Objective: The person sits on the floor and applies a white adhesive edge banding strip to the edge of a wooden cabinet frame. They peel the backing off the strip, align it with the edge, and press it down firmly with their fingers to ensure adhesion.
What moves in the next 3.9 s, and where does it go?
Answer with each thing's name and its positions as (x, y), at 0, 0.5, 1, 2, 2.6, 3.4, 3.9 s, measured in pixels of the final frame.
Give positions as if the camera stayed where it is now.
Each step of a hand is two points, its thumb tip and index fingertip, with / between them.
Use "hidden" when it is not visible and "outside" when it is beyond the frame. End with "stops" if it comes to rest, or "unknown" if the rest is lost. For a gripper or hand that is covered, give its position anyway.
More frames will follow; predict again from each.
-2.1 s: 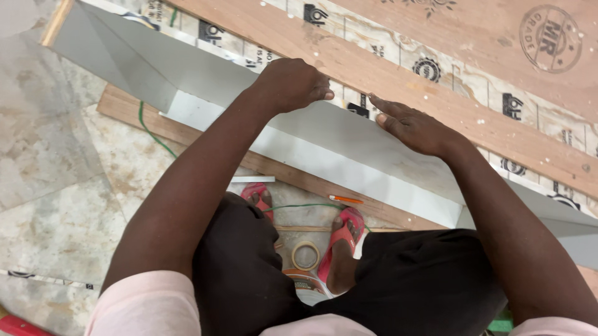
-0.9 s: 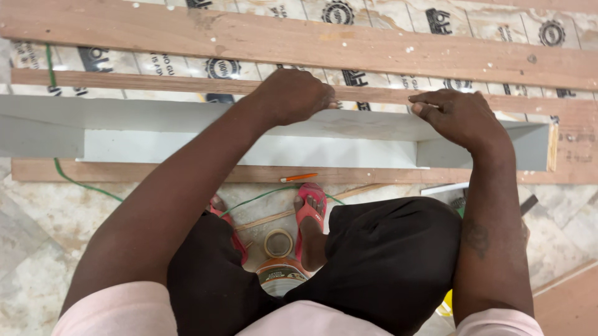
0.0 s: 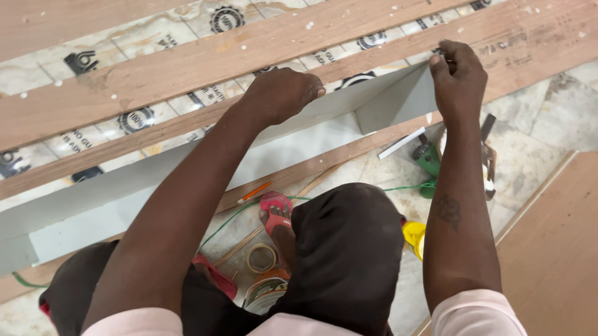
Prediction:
long white edge banding strip with black print: (90, 173) (94, 165) (122, 147) (97, 158) (109, 152) (105, 156) (102, 163)
left hand: (320, 91)/(315, 94) (386, 66)/(374, 71) (426, 52)/(406, 63) (366, 72)/(347, 81) (370, 76)/(374, 61) (374, 69)/(383, 55) (375, 64)/(378, 54)
right hand: (439, 57)/(444, 44) (443, 53)/(437, 51) (446, 59)/(447, 52) (435, 61)/(456, 34) (463, 56)/(455, 62) (391, 91)/(405, 67) (374, 102)/(382, 76)

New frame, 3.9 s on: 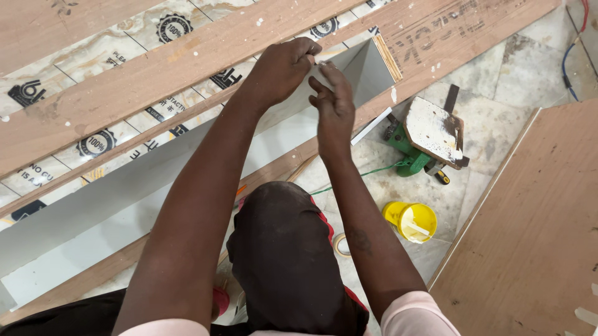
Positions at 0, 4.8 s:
long white edge banding strip with black print: (32, 208) (56, 184)
left hand: (313, 57)/(316, 46) (178, 113)/(171, 115)

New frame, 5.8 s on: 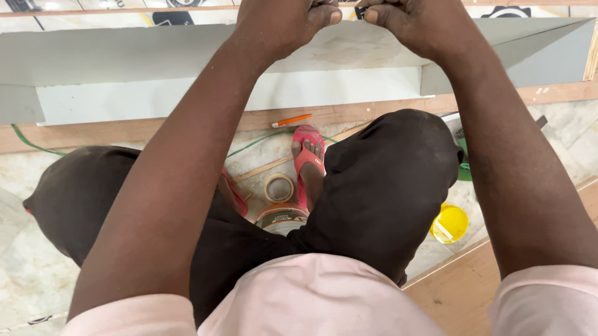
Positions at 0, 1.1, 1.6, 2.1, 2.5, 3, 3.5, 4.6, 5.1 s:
long white edge banding strip with black print: (175, 19) (158, 4) outside outside (195, 2) outside outside outside outside
right hand: (370, 11)/(369, 4) (411, 25)/(436, 7) unknown

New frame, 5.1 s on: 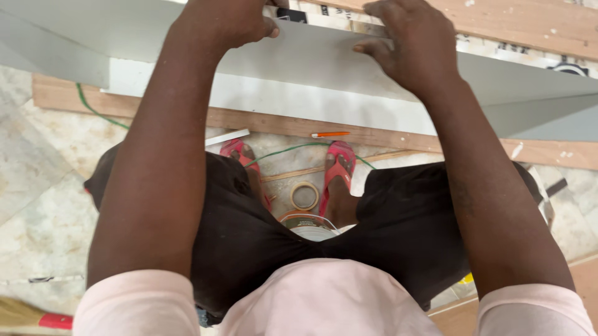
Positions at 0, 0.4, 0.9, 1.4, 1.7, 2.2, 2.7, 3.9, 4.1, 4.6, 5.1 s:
long white edge banding strip with black print: (292, 16) (307, 19) (310, 16) (313, 11) (310, 14) (313, 12) (333, 12) (320, 13) (324, 16) (324, 8) (332, 12)
right hand: (360, 48)/(376, 17) (287, 37)/(321, 18) (294, 24)/(313, 12) (342, 25)/(347, 8) (343, 38)/(354, 10) (346, 33)/(359, 15) (269, 25)/(294, 3) (194, 9)/outside outside outside outside

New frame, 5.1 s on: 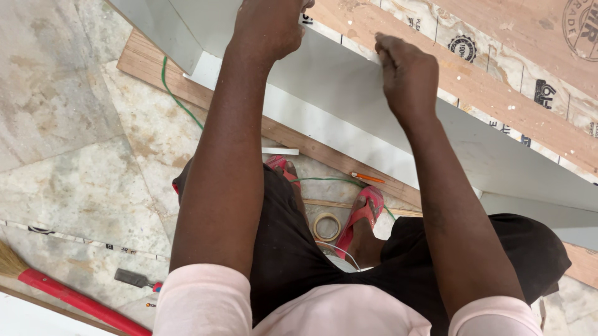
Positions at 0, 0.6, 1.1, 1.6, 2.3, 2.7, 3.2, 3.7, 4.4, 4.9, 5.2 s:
long white edge banding strip with black print: (425, 89) (421, 82) (418, 85) (420, 88) (419, 88) (423, 102) (416, 98) (422, 105) stops
left hand: (298, 29)/(303, 4) (303, 30)/(299, 6) (290, 12)/(277, 4) outside outside outside outside outside outside outside outside
right hand: (379, 52)/(378, 36) (379, 67)/(374, 46) (363, 67)/(365, 45) (321, 47)/(329, 17) (320, 18)/(308, 2) (284, 35)/(293, 16) (317, 35)/(305, 15) (309, 37)/(310, 26) (254, 12)/(289, 11) (233, 0)/outside (248, 6)/outside

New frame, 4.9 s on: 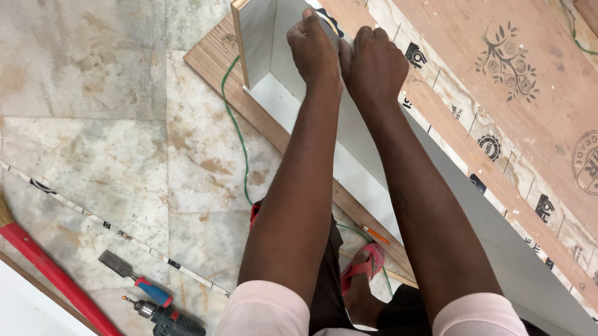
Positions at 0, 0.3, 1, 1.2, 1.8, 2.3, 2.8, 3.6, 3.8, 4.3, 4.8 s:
long white edge banding strip with black print: (477, 183) (479, 181) (461, 186) (464, 192) (465, 187) (461, 190) (455, 188) (460, 190) (440, 170) (467, 196) (448, 187)
left hand: (308, 13)/(312, 22) (302, 10)/(302, 18) (299, 29)/(305, 37) (306, 31)/(306, 35) (313, 30)/(299, 28) (294, 42)/(302, 45) (301, 50)/(301, 36) (298, 10)/outside (306, 5)/outside (305, 23)/outside (435, 161)/(446, 139)
right hand: (341, 44)/(363, 49) (358, 54)/(359, 42) (332, 40)/(352, 45) (341, 14)/(349, 41) (359, 55)/(350, 37) (326, 40)/(334, 18) (319, 7)/outside (368, 39)/(355, 27) (369, 93)/(353, 63) (397, 160)/(402, 127) (476, 249)/(490, 224)

